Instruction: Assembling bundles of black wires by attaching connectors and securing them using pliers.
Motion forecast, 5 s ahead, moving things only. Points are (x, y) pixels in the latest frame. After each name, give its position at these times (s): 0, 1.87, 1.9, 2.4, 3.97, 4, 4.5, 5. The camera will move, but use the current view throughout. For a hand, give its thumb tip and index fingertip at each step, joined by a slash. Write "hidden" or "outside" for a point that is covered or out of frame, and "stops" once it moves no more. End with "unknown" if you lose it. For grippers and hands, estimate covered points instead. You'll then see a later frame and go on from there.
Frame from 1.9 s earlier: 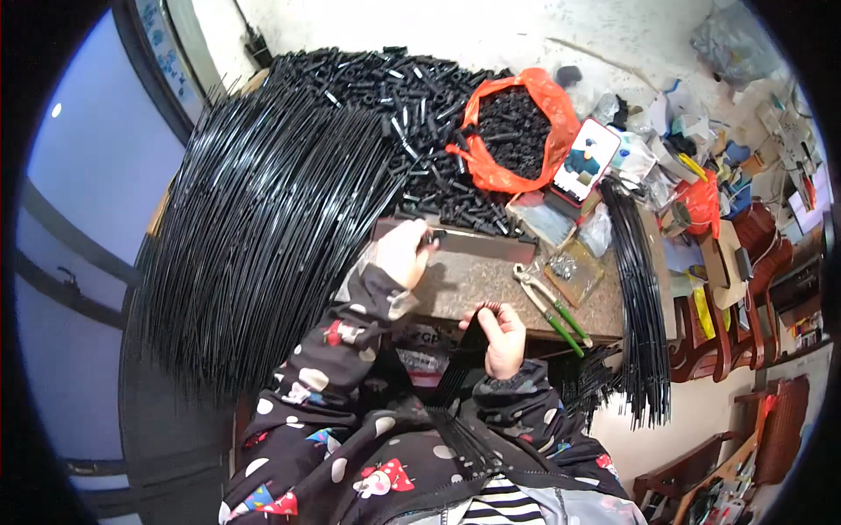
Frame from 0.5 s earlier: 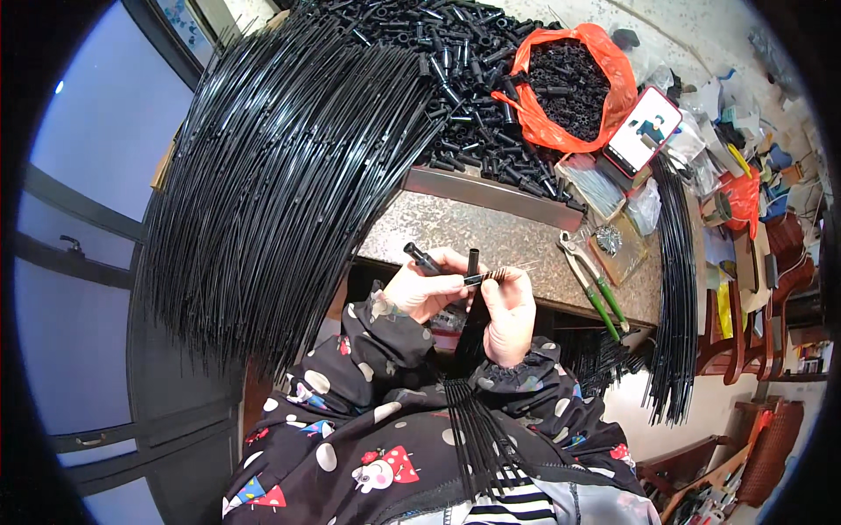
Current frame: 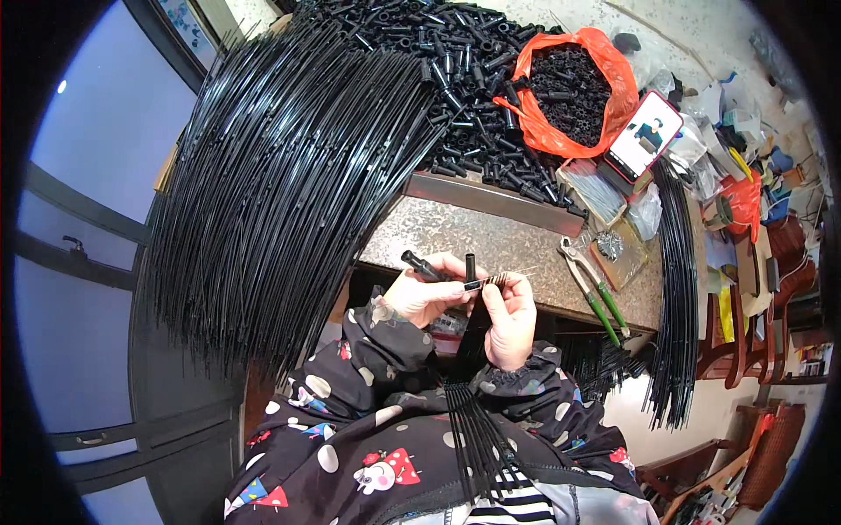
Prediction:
long black tube connector: (426, 268) (425, 273) (427, 273) (438, 276) (469, 252) (474, 251) (466, 251) (453, 262)
left hand: (470, 305)/(478, 288) (472, 298)/(478, 278) (473, 297)/(479, 277) (483, 305)/(479, 285) (494, 260)/(510, 248) (494, 262)/(513, 254) (478, 281)/(472, 265) (473, 276)/(461, 277)
right hand: (496, 301)/(505, 291) (494, 297)/(500, 288) (495, 296)/(501, 287) (490, 296)/(493, 288) (480, 303)/(474, 304) (484, 302)/(479, 304) (478, 305)/(468, 301) (474, 314)/(463, 306)

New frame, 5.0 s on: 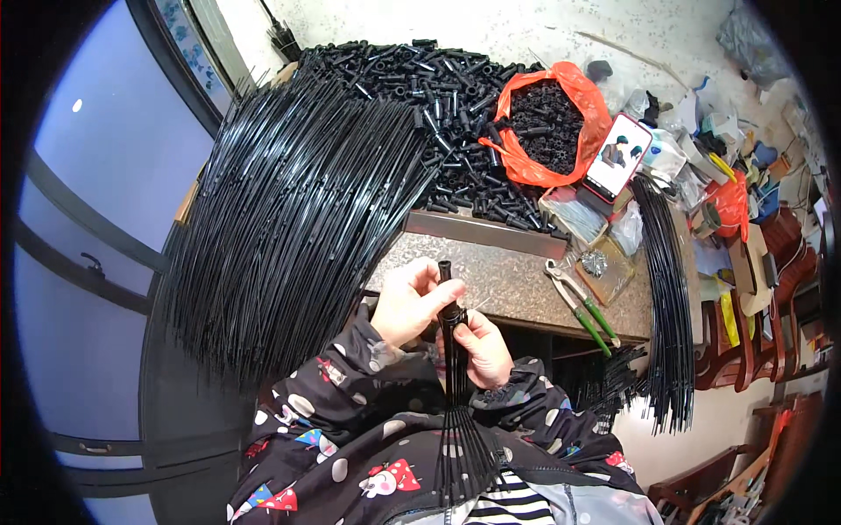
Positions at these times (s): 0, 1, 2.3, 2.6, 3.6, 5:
bundle of black wire ribs: (456, 387) (460, 390) (462, 392) (466, 414) (435, 338) (434, 314)
long black tube connector: (448, 290) (486, 298) (477, 334) (466, 381) (452, 295) (443, 291)
left hand: (466, 302)/(456, 303) (476, 342)/(470, 334) (458, 366)/(464, 351) (453, 387)/(457, 378) (455, 343)/(459, 312) (477, 331)/(473, 327)
right hand: (469, 336)/(459, 331) (499, 346)/(476, 314) (484, 366)/(464, 359) (471, 391)/(461, 387) (463, 346)/(462, 332) (461, 333)/(488, 297)

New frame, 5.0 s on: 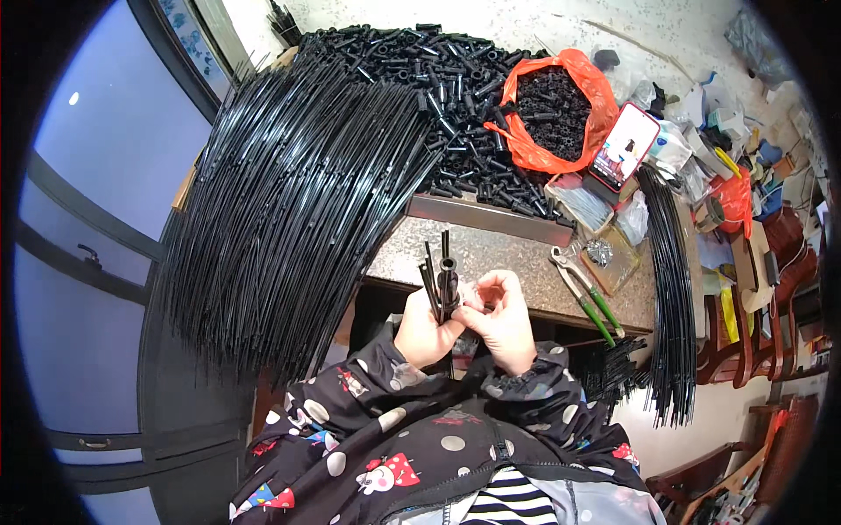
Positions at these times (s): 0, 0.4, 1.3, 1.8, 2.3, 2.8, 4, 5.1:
bundle of black wire ribs: (439, 304) (463, 272) (418, 244) (438, 267) (434, 258) (460, 252) (404, 256) (373, 252)
long black tube connector: (448, 281) (473, 252) (433, 211) (458, 242) (452, 242) (491, 229) (423, 240) (390, 236)
green-handled pliers: (582, 289) (582, 289) (544, 314) (516, 364) (499, 355) (514, 355) (500, 329) (509, 322)
left hand: (483, 323)/(479, 318) (501, 301)/(512, 284) (503, 332)/(455, 201) (504, 391)/(505, 229) (494, 373)/(500, 263) (518, 362)/(521, 229) (499, 302)/(485, 251) (429, 311)/(448, 280)
right hand: (466, 325)/(494, 288) (499, 311)/(507, 304) (579, 389)/(589, 372) (532, 413)/(522, 423) (510, 440)/(489, 421) (526, 430)/(512, 410) (505, 379)/(504, 363) (557, 384)/(557, 370)

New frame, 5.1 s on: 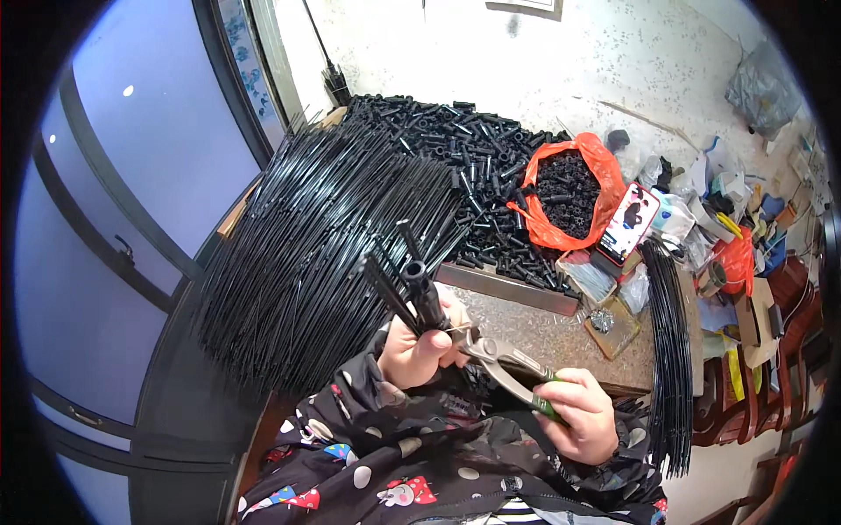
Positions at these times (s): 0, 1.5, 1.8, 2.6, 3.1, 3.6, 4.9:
bundle of black wire ribs: (407, 302) (409, 287) (436, 282) (452, 298) (460, 311) (419, 309) (469, 354)
long black tube connector: (422, 291) (429, 286) (462, 281) (474, 287) (481, 303) (434, 309) (480, 354)
green-handled pliers: (514, 373) (506, 354) (492, 392) (513, 369) (513, 392) (581, 314) (572, 323)
left hand: (448, 352)/(465, 331) (474, 332)/(473, 317) (498, 328)/(499, 320) (514, 378)/(500, 313) (522, 368)/(504, 340) (489, 352)/(483, 309) (516, 400)/(510, 371)
right hand: (553, 429)/(552, 414) (545, 399)/(554, 363) (502, 474)/(485, 463) (540, 401)/(537, 376) (524, 442)/(497, 417) (578, 357)/(581, 347) (603, 345)/(600, 335)

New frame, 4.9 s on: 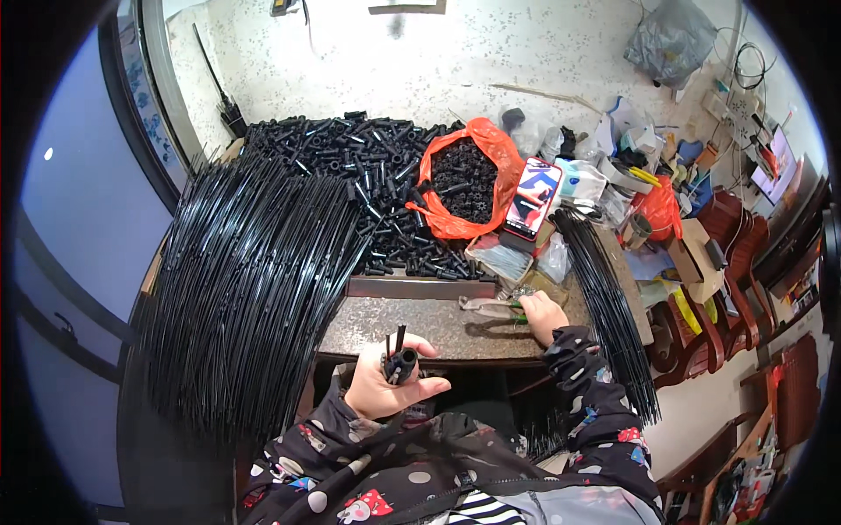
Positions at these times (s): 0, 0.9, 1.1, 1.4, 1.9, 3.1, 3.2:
bundle of black wire ribs: (394, 365) (455, 346) (474, 400) (462, 395) (431, 362) (378, 332) (381, 332)
long black tube connector: (405, 362) (473, 332) (494, 392) (467, 397) (450, 352) (389, 328) (392, 326)
green-handled pliers: (499, 308) (544, 301) (575, 314) (576, 317) (536, 326) (458, 401) (458, 399)
left hand: (453, 400)/(440, 372) (509, 381)/(493, 320) (509, 411)/(488, 334) (504, 422)/(496, 349) (488, 402)/(474, 349) (442, 373)/(428, 346) (442, 369)/(427, 349)
right hand: (537, 324)/(531, 315) (485, 361)/(504, 345) (500, 342)/(522, 336) (500, 361)/(521, 342) (460, 391)/(480, 363) (495, 440)/(460, 415) (496, 440)/(463, 415)

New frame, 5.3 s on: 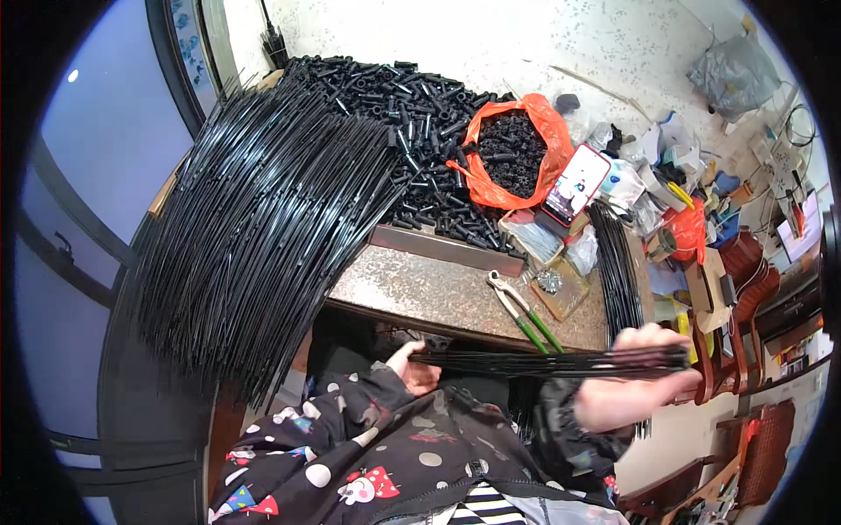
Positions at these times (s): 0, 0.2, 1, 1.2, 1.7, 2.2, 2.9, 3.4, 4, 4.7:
bundle of black wire ribs: (539, 364) (478, 360) (496, 315) (496, 314) (496, 313) (425, 354) (469, 337) (458, 344) (460, 351) (434, 374)
short round black connector: hidden hidden hidden hidden (498, 227) (444, 308) (493, 298) (489, 302) (483, 302) (440, 352)
left hand: (424, 355)/(439, 375) (439, 375)/(424, 382) (511, 231)/(511, 223) (499, 200)/(498, 195) (498, 240)/(505, 224) (437, 320)/(452, 310) (471, 325)/(476, 315) (475, 327)/(475, 315) (480, 343)/(479, 305) (435, 375)/(479, 363)
right hand: (705, 380)/(676, 348) (574, 351)/(559, 340) (550, 311)/(542, 306) (539, 312)/(537, 301) (540, 303)/(536, 297) (469, 338)/(474, 324) (508, 327)/(503, 304) (504, 333)/(503, 310) (492, 332)/(499, 311) (442, 382)/(457, 302)

